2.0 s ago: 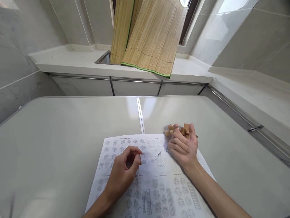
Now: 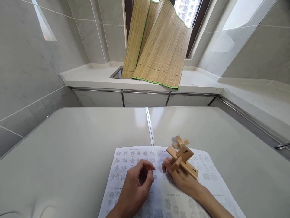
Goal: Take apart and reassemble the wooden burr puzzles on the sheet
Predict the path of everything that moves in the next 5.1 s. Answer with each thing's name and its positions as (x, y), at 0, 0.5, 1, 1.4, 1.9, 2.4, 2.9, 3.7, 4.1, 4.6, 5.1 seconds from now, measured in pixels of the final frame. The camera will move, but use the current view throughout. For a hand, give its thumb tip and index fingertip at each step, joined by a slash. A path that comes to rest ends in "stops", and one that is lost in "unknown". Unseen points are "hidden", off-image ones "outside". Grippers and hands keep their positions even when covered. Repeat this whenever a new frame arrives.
flat wooden puzzle piece with slot, marked 2: (184, 163) (173, 176) (162, 184) (162, 186) (161, 184) (163, 186) (156, 178) (152, 172) (152, 169) (147, 178) (160, 171)
flat notched wooden puzzle piece: (177, 163) (169, 173) (158, 180) (158, 181) (156, 178) (159, 180) (153, 177) (152, 174) (153, 174) (149, 184) (130, 156)
flat notched wooden puzzle piece, marked 1: (183, 156) (172, 169) (157, 179) (159, 180) (156, 174) (161, 178) (160, 181) (163, 180) (164, 176) (163, 185) (170, 171)
left hand: (153, 168)/(154, 173) (165, 202)/(153, 158) (173, 206)/(154, 160) (176, 213)/(154, 162) (170, 203)/(151, 160) (170, 206)/(154, 161) (161, 192)/(148, 158) (154, 179)/(148, 157) (164, 203)/(148, 153) outside/(149, 152) (142, 162)/(126, 141)
right hand: (164, 163)/(165, 174) (158, 174)/(165, 182) (161, 188)/(162, 190) (159, 189)/(163, 193) (157, 188)/(159, 193) (157, 187)/(164, 194) (151, 184)/(148, 181) (174, 196)/(145, 174) (175, 185)/(151, 180) (176, 194)/(146, 189) (185, 176)/(153, 172)

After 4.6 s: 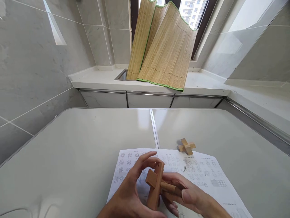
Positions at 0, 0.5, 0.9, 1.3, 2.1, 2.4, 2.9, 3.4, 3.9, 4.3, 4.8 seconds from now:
flat wooden puzzle piece with slot, marked 2: (153, 180) (166, 174) (166, 173) (168, 166) (165, 167) (160, 177) (156, 176) (155, 172) (154, 173) (154, 176) (153, 177)
flat notched wooden puzzle piece: (156, 186) (136, 157) (134, 159) (136, 160) (138, 153) stops
flat notched wooden puzzle piece, marked 1: (170, 188) (177, 174) (177, 173) (177, 166) (173, 168) (171, 178) (158, 173) (164, 168) (165, 167) (165, 169) (165, 170)
left hand: outside/(155, 154) (147, 163)/(132, 142) (144, 164)/(134, 144) (144, 167)/(139, 146) (162, 188)/(150, 152) (161, 190)/(154, 158) (159, 185)/(155, 159) (158, 183)/(152, 158) (155, 185)/(154, 159) (159, 189)/(154, 161) (159, 191)/(154, 162)
right hand: (185, 199)/(152, 191) (194, 180)/(160, 174) (196, 181)/(160, 175) (191, 168)/(168, 165) (185, 172)/(156, 165) (184, 186)/(152, 185) (165, 174)/(167, 180) (171, 167)/(177, 177) (173, 164)/(176, 175) (172, 168)/(175, 179) (172, 167)/(177, 179)

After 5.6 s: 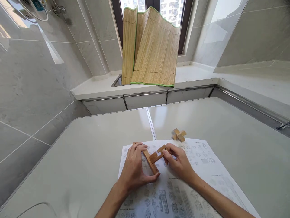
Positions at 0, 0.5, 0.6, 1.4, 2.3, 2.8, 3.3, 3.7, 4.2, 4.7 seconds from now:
flat wooden puzzle piece with slot, marked 2: (150, 162) (150, 157) (150, 157) (149, 160) (151, 160) (153, 163) (150, 162) (143, 157) (133, 150) (130, 150)
flat notched wooden puzzle piece: (135, 144) hidden hidden hidden hidden hidden hidden (138, 161) (130, 154) (127, 154)
flat notched wooden puzzle piece, marked 1: (158, 154) (161, 150) (161, 151) (159, 157) (156, 158) (158, 163) (156, 161) (149, 155) (138, 148) (135, 147)
left hand: (156, 173)/(149, 150) (154, 170)/(148, 149) (154, 170)/(148, 148) (154, 174)/(150, 150) (155, 175)/(154, 149) (159, 173)/(159, 150) (157, 171)/(157, 150) (149, 164)/(152, 151) (139, 153)/(138, 144) (136, 149)/(133, 142)
right hand: (163, 149)/(170, 159) (164, 145)/(168, 154) (163, 146)/(167, 154) (158, 151)/(159, 147) (157, 157)/(153, 157) (157, 157)/(154, 157) (157, 157)/(153, 157) (157, 157)/(154, 155) stops

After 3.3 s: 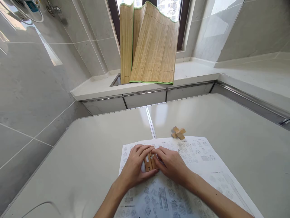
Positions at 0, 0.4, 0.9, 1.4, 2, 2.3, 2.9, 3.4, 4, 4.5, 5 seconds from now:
flat wooden puzzle piece with slot, marked 2: (148, 162) (141, 157) (132, 150) (128, 150) (125, 150) stops
flat notched wooden puzzle piece: hidden (136, 161) (129, 154) (125, 154) (121, 155) stops
flat notched wooden puzzle piece, marked 1: (153, 160) (147, 155) (136, 147) (133, 147) (130, 145) stops
small light wooden burr puzzle: (179, 133) (179, 133) (179, 133) (179, 133) (179, 133) (179, 133) (179, 133) (161, 140) (149, 154) (151, 158) (154, 161)
left hand: (157, 170)/(156, 149) (149, 163)/(151, 150) (138, 152)/(138, 144) (136, 148)/(132, 141) (145, 156)/(149, 151) (151, 163)/(157, 164) (163, 175)/(168, 177) (157, 160)/(155, 155) (156, 162)/(148, 146) (160, 167)/(150, 148) (164, 176)/(154, 152)
right hand: (156, 156)/(152, 156) (156, 156)/(153, 154) (156, 156)/(154, 156) (157, 156)/(153, 154) (163, 145)/(168, 134) (165, 142)/(172, 133) (168, 138)/(174, 131) (165, 145)/(165, 147) (158, 154)/(155, 157) (156, 162)/(156, 164) (158, 165)/(157, 166)

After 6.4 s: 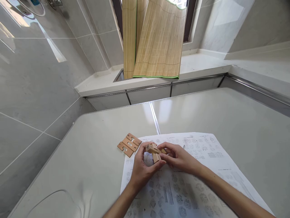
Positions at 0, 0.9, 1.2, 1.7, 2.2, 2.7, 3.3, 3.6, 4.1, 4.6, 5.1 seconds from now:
small light wooden burr puzzle: (155, 152) (164, 152) (164, 153) (166, 158) (164, 157) (155, 148) (156, 151) (156, 151) (152, 156) (147, 157) (143, 161)
left hand: (165, 160)/(155, 146) (169, 168)/(159, 147) (171, 171)/(161, 148) (174, 179)/(165, 151) (172, 177)/(162, 151) (160, 155)/(150, 141) (160, 156)/(155, 143) (158, 157)/(155, 143) (156, 157)/(154, 143) (148, 159)/(152, 146) (146, 161)/(156, 150)
right hand: (159, 155)/(157, 153) (167, 141)/(168, 152) (166, 140)/(163, 150) (166, 142)/(158, 144) (168, 139)/(158, 143) (163, 145)/(167, 152) (165, 150)/(170, 153) (164, 150)/(164, 150) (161, 154)/(154, 153) (161, 153)/(157, 153) (161, 153)/(157, 153)

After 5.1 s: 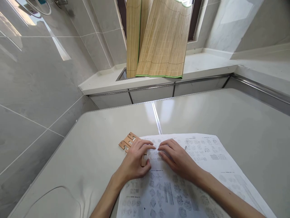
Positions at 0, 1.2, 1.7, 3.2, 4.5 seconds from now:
flat wooden puzzle piece with slot, marked 2: (129, 142) (133, 144) (134, 144) (136, 146) (136, 146)
flat notched wooden puzzle piece: (125, 147) (129, 150) (130, 150) (131, 150) hidden
flat notched wooden puzzle piece, marked 1: (134, 137) (137, 139) (137, 139) stops
left hand: (147, 160)/(157, 150) (124, 138)/(123, 135) (131, 138)/(130, 133) (132, 139)/(132, 133) (136, 142)/(140, 138)

